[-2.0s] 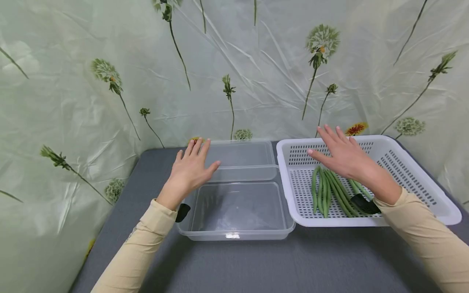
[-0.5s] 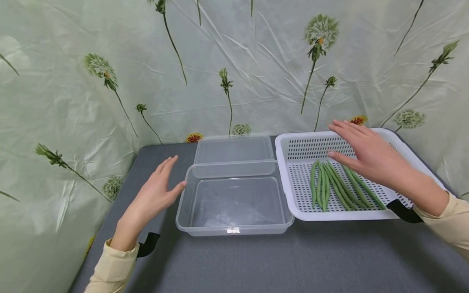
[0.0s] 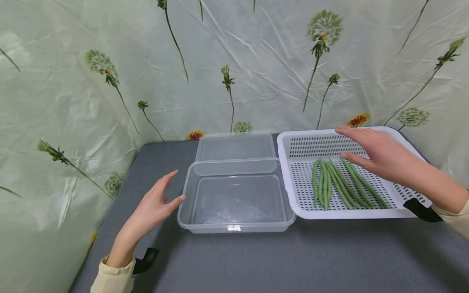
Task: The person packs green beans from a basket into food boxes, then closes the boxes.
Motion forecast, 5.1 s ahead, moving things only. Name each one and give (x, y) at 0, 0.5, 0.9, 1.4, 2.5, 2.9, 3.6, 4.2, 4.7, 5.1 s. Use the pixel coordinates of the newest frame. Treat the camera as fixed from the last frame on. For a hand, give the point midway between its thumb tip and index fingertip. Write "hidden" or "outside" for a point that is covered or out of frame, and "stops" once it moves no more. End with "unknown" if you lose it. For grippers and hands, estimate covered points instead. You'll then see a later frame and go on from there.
green bean: (347, 186) (347, 186) (347, 186) (347, 186) (347, 186) (347, 186) (347, 186) (346, 185) (348, 181) (348, 177)
left hand: (177, 185) (183, 195) stops
right hand: (339, 145) (344, 145) (347, 141) (349, 139) (339, 151) (339, 161) (342, 176) (338, 178) (339, 173) (338, 165)

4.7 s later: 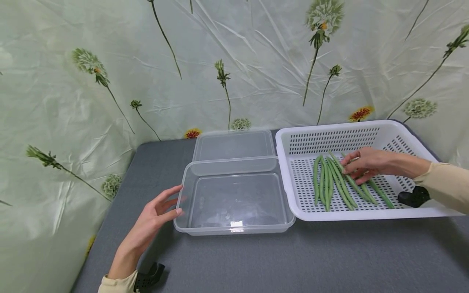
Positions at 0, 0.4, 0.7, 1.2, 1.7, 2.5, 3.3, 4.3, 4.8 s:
green bean: (350, 180) (351, 175) (350, 173) (347, 168) (331, 165) (282, 156) (247, 177) (232, 192) (232, 192)
right hand: (341, 171) (339, 163) (337, 157) (336, 148) (319, 141) (276, 146) (239, 166) (242, 169) (248, 162)

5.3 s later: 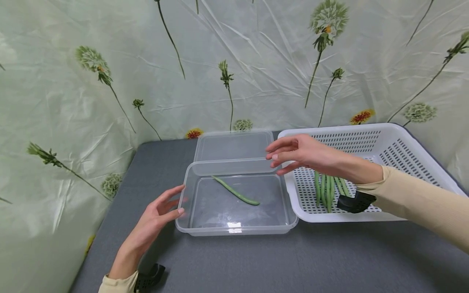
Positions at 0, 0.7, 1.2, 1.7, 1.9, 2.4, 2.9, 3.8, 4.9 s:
green bean: (374, 186) (374, 186) (374, 186) (374, 186) (374, 186) (374, 186) (374, 186) (372, 186) (361, 171)
right hand: (268, 155) (298, 152) (318, 150) (333, 148) (339, 150) (352, 164) (362, 172) (361, 178) (354, 157)

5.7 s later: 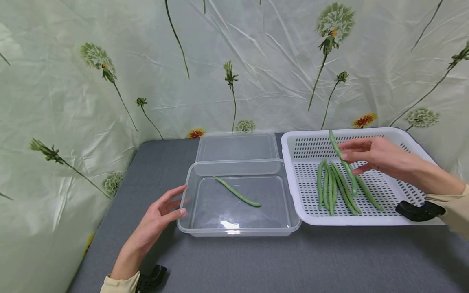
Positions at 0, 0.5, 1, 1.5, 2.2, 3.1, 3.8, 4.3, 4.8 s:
green bean: (346, 164) (322, 161) (282, 159) (248, 170) (218, 185) (214, 202) stops
right hand: (340, 152) (314, 147) (277, 150) (242, 160) (213, 178) (214, 188) (223, 165) (241, 159) (276, 160)

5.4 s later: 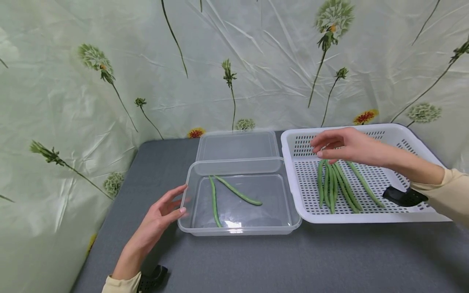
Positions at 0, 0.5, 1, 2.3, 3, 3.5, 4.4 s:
green bean: (364, 184) (364, 184) (364, 184) (363, 183) (348, 167) (342, 159) (309, 152)
right hand: (314, 151) (338, 149) (349, 160) (351, 169) (343, 156) (336, 145) (307, 138)

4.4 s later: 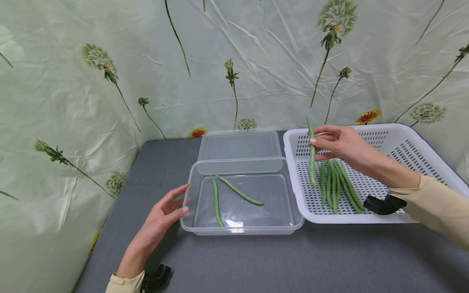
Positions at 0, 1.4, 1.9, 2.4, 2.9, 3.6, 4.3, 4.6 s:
green bean: (312, 151) (258, 184) (260, 192) stops
right hand: (310, 137) (252, 170) (253, 174) (260, 163) (281, 153) (315, 148) (333, 158) (339, 163)

